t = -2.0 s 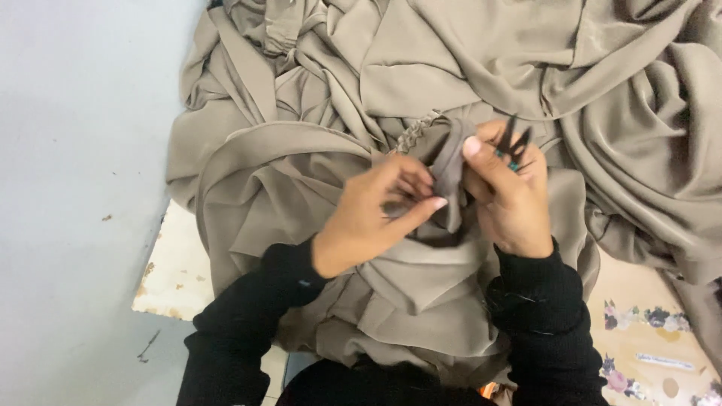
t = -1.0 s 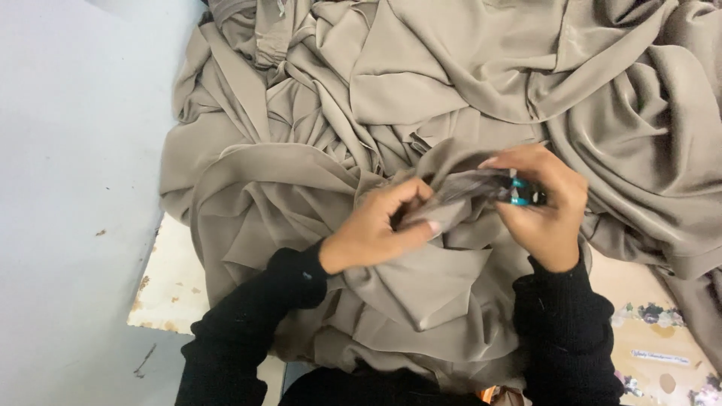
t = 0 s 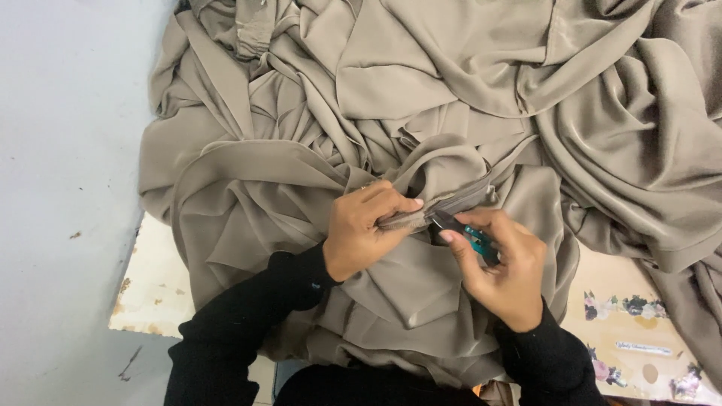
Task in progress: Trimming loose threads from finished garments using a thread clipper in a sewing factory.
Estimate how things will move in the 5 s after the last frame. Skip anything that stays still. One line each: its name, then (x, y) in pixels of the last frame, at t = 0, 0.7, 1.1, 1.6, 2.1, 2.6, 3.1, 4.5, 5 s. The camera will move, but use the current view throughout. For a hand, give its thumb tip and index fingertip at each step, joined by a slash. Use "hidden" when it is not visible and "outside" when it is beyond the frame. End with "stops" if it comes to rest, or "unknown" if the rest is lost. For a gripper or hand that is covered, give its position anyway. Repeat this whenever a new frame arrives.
teal and black thread clipper: (468, 237) (443, 230) (442, 230) (440, 230) (440, 231) (436, 230) (515, 204) (451, 207) (450, 198)
left hand: (415, 205)/(415, 213) (416, 207)/(410, 212) (416, 207)/(411, 212) (416, 208)/(410, 213) (416, 210)/(411, 213) (416, 210)/(411, 216) (419, 228)/(428, 201) (411, 203)/(428, 187) (416, 206)/(430, 185)
right hand: (443, 230)/(456, 220) (444, 229)/(452, 226) (446, 230)/(454, 226) (444, 229)/(452, 226) (446, 229)/(451, 226) (439, 232)/(450, 228) (489, 206)/(483, 184) (445, 207)/(461, 195) (453, 196)/(466, 193)

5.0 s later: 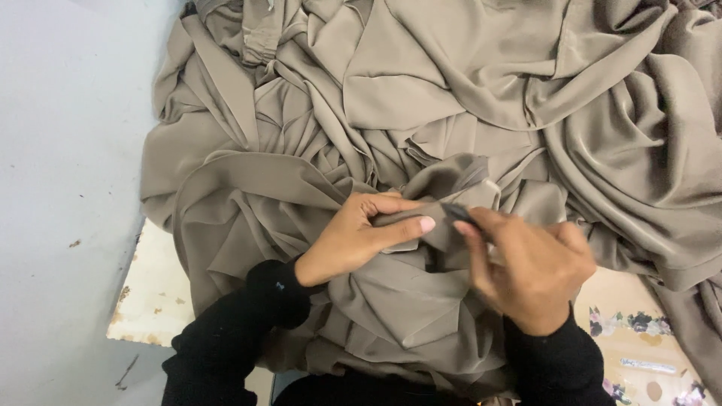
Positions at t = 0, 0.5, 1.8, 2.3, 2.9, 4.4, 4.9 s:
teal and black thread clipper: (463, 217) (518, 202) (525, 221) (566, 197) (556, 190) (516, 229) hidden
left hand: (428, 225)/(442, 203) (409, 203)/(420, 205) (439, 250)/(444, 240) (423, 260)/(422, 242) (365, 239)/(421, 212) (410, 236)/(409, 225) (358, 216)/(362, 239)
right hand: (466, 215)/(478, 212) (487, 198)/(494, 167) (489, 219)/(498, 209) (531, 181)/(545, 183) (519, 182)/(540, 175) (485, 217)/(478, 208) (497, 247)/(483, 270)

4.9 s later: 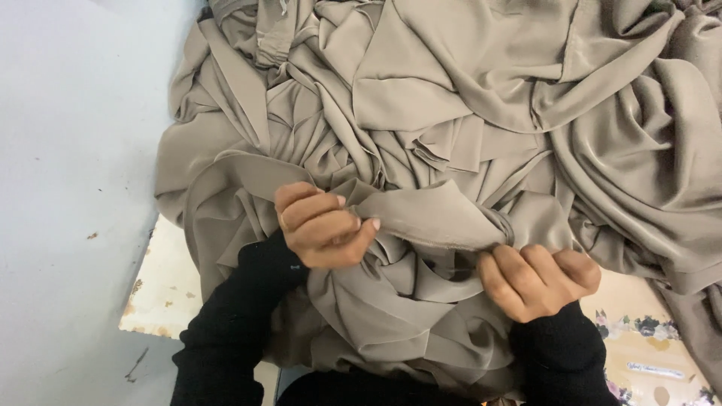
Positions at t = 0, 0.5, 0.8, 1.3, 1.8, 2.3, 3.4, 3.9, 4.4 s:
teal and black thread clipper: hidden hidden hidden (483, 229) (476, 234) (468, 238) (470, 238) (523, 228) (593, 246)
taupe garment with zipper: (389, 276) (398, 271) (392, 283) (392, 283) (393, 284) (393, 287) stops
left hand: (368, 208)/(372, 231) (422, 286)/(417, 322) (445, 239)/(447, 217) (432, 227)/(432, 231) (439, 240)/(419, 255) (438, 249)/(433, 246) (446, 249)/(439, 254) (444, 244)/(454, 228) (301, 208)/(315, 208)
right hand: (502, 242)/(489, 264) (507, 227)/(486, 231) (480, 244)/(470, 246) (480, 229)/(485, 213) (476, 239)/(476, 218) (483, 231)/(481, 226) (472, 240)/(470, 227) (479, 258)/(503, 216) (573, 229)/(562, 233)

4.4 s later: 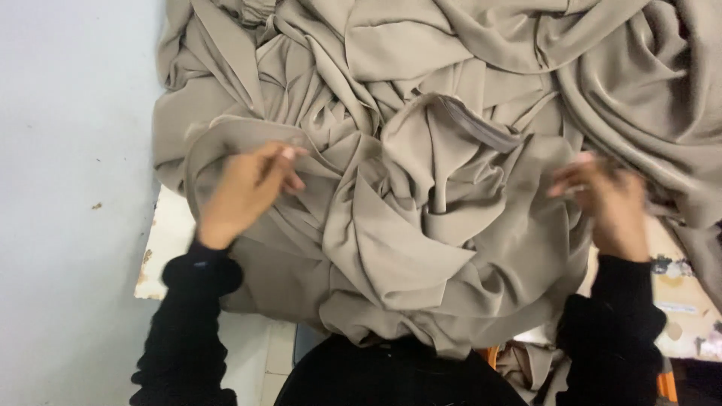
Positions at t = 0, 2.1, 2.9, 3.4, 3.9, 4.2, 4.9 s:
teal and black thread clipper: (598, 175) hidden hidden hidden (388, 222) (428, 245) (492, 292)
taupe garment with zipper: (395, 231) outside outside stops
taupe garment: (451, 34) (451, 34) (451, 34) outside (411, 80) (409, 103) (366, 320)
left hand: (293, 150)/(308, 154) outside (516, 336)/(566, 298) (406, 200)/(412, 175) (387, 197)/(387, 163) (388, 200)/(401, 172) outside

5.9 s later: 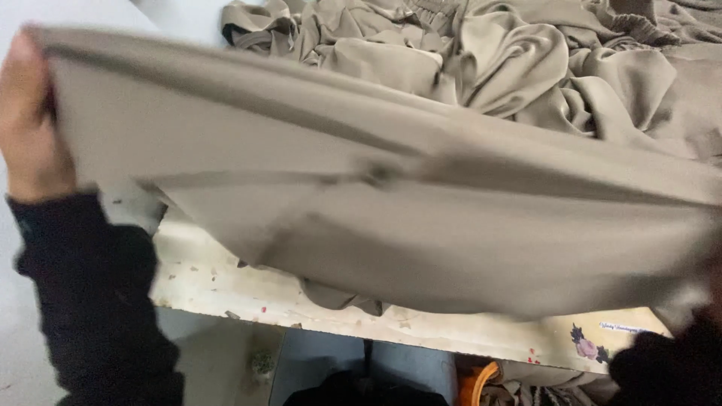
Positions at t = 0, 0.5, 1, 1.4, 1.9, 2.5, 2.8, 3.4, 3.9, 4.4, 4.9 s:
teal and black thread clipper: (454, 182) (451, 178) (502, 184) (505, 177) (477, 190) (484, 189) (465, 186) (456, 191) (458, 194) (450, 193) (447, 194)
taupe garment: (395, 192) (395, 222) (406, 184) (406, 187) (401, 190) (406, 183) (404, 190) (411, 189) (408, 187) (400, 182) (404, 179)
left hand: (53, 68)/(66, 53) (409, 181)/(420, 143) (380, 161)/(363, 148) (375, 151)/(354, 153) (401, 193)/(378, 177) (419, 196)/(407, 176) (410, 178)/(407, 177) (408, 183)/(404, 178) (413, 186)/(410, 179) (412, 179)/(408, 171) (417, 185)/(413, 173)

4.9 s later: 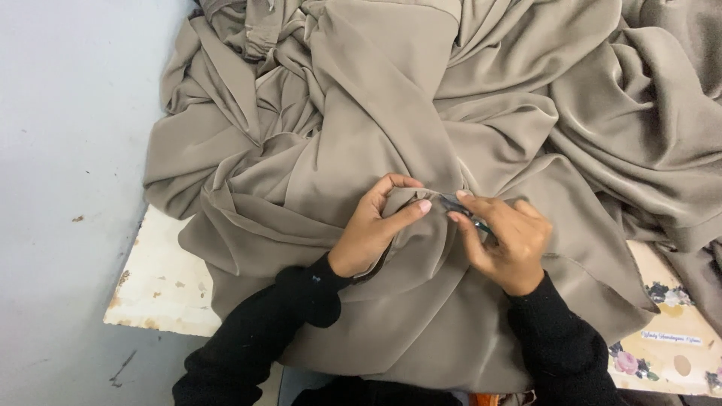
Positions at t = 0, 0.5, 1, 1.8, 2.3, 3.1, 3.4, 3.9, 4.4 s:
teal and black thread clipper: (467, 214) (483, 219) (468, 219) (461, 214) (456, 226) (440, 220) (469, 231) (491, 206) (473, 202)
left hand: (428, 207)/(423, 186) (436, 225)/(407, 224) (430, 222)/(397, 215) (438, 235)/(396, 204) (416, 219)/(379, 199) (423, 221)/(387, 202) (430, 237)/(401, 208) (336, 192)/(331, 195) (398, 188)/(361, 201)
right hand: (452, 208)/(457, 199) (450, 215)/(458, 207) (451, 220)/(466, 202) (437, 218)/(437, 215) (438, 230)/(446, 214) (452, 217)/(446, 214) (435, 233)/(446, 210) (463, 195)/(469, 192) (457, 201)/(463, 187)

